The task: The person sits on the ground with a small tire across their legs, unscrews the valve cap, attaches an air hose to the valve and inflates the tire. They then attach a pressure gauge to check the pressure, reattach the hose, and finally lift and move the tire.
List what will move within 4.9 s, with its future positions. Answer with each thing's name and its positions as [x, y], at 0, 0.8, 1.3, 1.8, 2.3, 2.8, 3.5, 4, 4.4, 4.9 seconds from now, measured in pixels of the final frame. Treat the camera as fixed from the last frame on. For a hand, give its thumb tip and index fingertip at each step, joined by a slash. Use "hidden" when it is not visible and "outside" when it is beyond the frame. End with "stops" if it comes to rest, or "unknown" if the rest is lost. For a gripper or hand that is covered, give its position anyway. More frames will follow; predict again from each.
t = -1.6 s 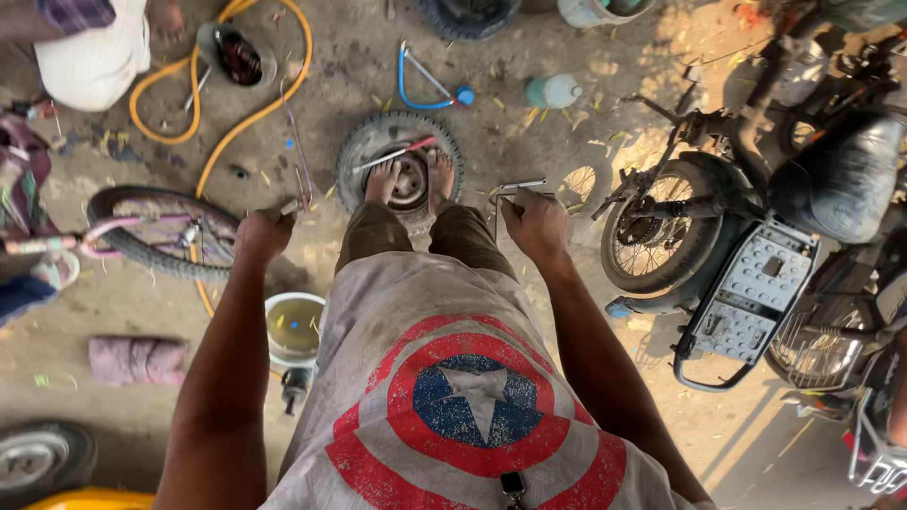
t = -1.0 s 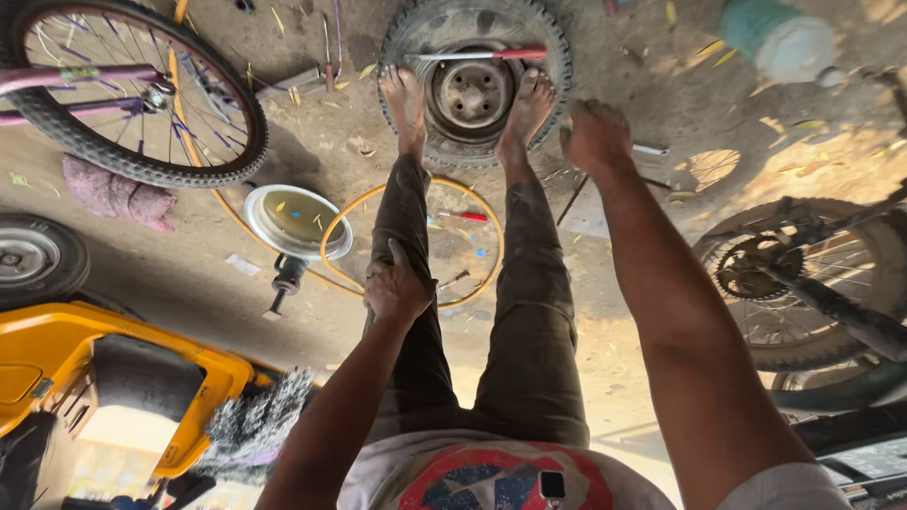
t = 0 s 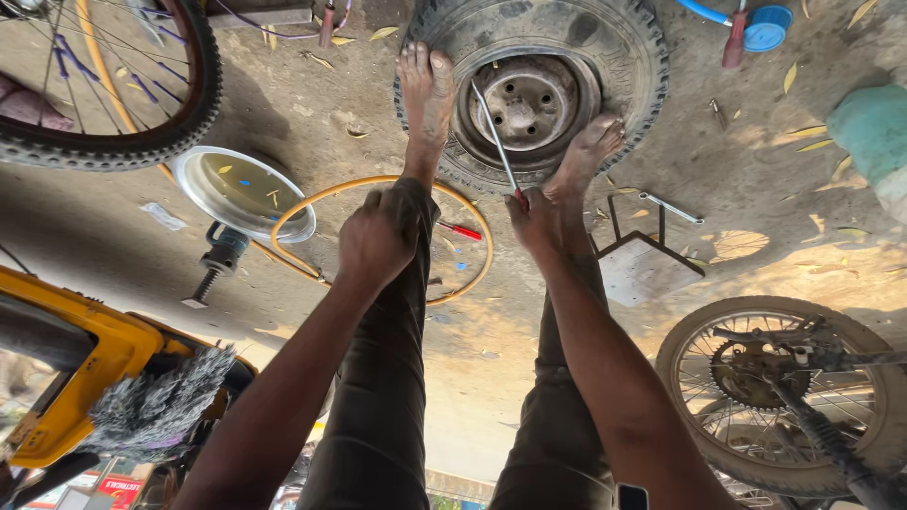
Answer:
long red-handled screwdriver: [499, 146] [510, 144] [504, 140] [508, 146] [508, 149] [491, 162] [424, 155] [417, 64] [464, 124] [516, 190]
left hand: [420, 213]/[398, 201] [504, 98]/[505, 92] [495, 95]/[481, 91] unknown
right hand: [495, 177]/[511, 184] [510, 167]/[518, 180] [497, 157]/[500, 162] [503, 142]/[502, 149] [500, 140]/[496, 149] [484, 170]/[481, 191] [421, 134]/[415, 127] [419, 1]/outside unknown

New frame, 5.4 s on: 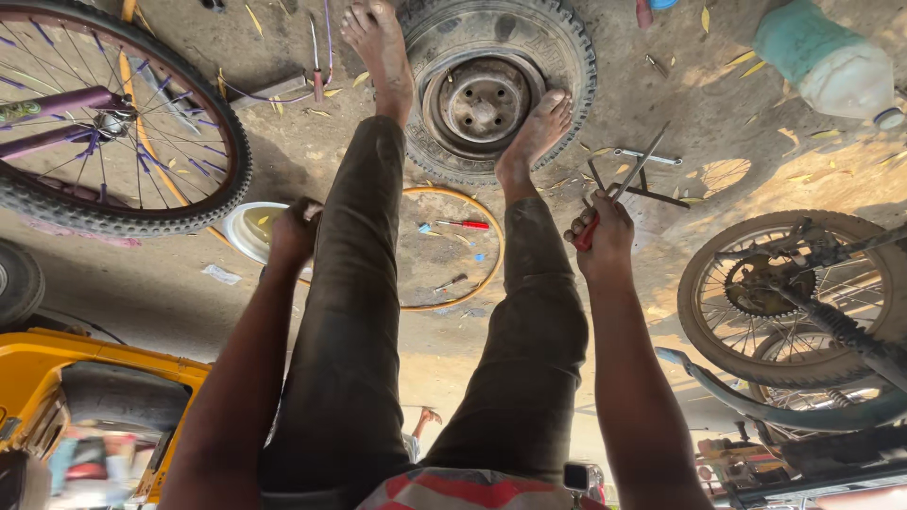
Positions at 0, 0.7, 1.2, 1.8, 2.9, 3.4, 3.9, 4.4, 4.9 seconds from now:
long red-handled screwdriver: [628, 180] [702, 193] [808, 281] [467, 37] [436, 203] [389, 178] [478, 222] [661, 203] [686, 177]
left hand: [327, 199]/[320, 194] [365, 350]/[360, 338] [294, 400]/[296, 387] [459, 451]/[465, 443] [577, 439]/[574, 413] [433, 473]/[430, 464] [513, 438]/[516, 425] [466, 434]/[469, 424] [447, 421]/[447, 409]
right hand: [595, 186]/[594, 187] [652, 290]/[654, 290] [741, 390]/[754, 400] [508, 267]/[522, 256] [460, 361]/[491, 350] [391, 358]/[409, 330] [517, 359]/[529, 352] [687, 349]/[705, 338] [721, 333]/[703, 290]

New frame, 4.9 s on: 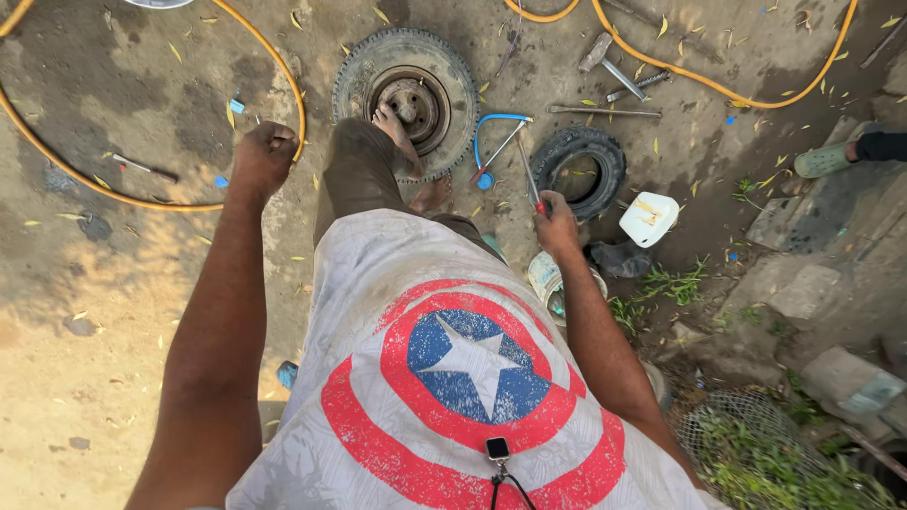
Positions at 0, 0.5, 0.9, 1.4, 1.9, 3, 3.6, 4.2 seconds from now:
long red-handled screwdriver: [530, 177] [509, 196] [470, 152] [426, 172] [352, 194] stops
small metal valve tool: hidden hidden hidden [454, 183] [451, 212] [433, 138] [433, 102] [429, 105]
left hand: [301, 135]/[296, 134] [328, 157]/[320, 150] [384, 184]/[381, 173] [349, 232]/[346, 225] [344, 250]/[343, 246] [373, 227]/[367, 224] [379, 208]/[376, 205] [381, 206]/[380, 202]
right hand: [530, 206]/[539, 187] [517, 231]/[525, 221] [470, 164]/[475, 158] [411, 181]/[422, 174] [443, 212]/[454, 209] [432, 138]/[437, 135] [424, 89]/[426, 86] [427, 99]/[431, 92]

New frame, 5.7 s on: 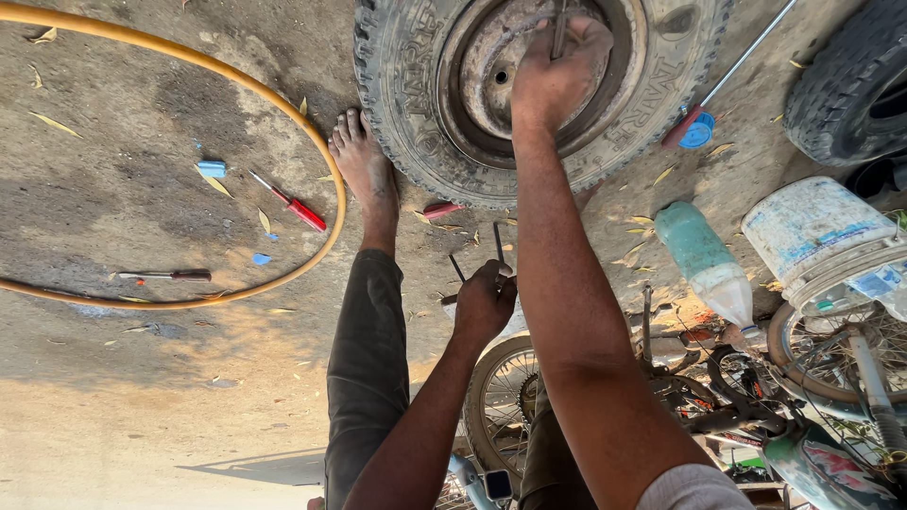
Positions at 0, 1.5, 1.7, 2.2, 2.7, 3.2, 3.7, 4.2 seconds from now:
small metal valve tool: [558, 34] [562, 18] [562, 25] [566, 13] [568, 2] [566, 2] hidden hidden
left hand: [513, 277]/[510, 265] [511, 270]/[507, 261] [510, 270]/[507, 261] [512, 272]/[508, 264] [509, 268]/[506, 260] [504, 260]/[503, 253] [353, 104]/[341, 76] [325, 105]/[312, 83]
right hand: outside/[574, 8] [566, 1]/[548, 25] outside/[549, 18] outside/[561, 12] outside/[556, 26] outside/[563, 23] [625, 18]/[605, 41] [675, 65]/[671, 83]

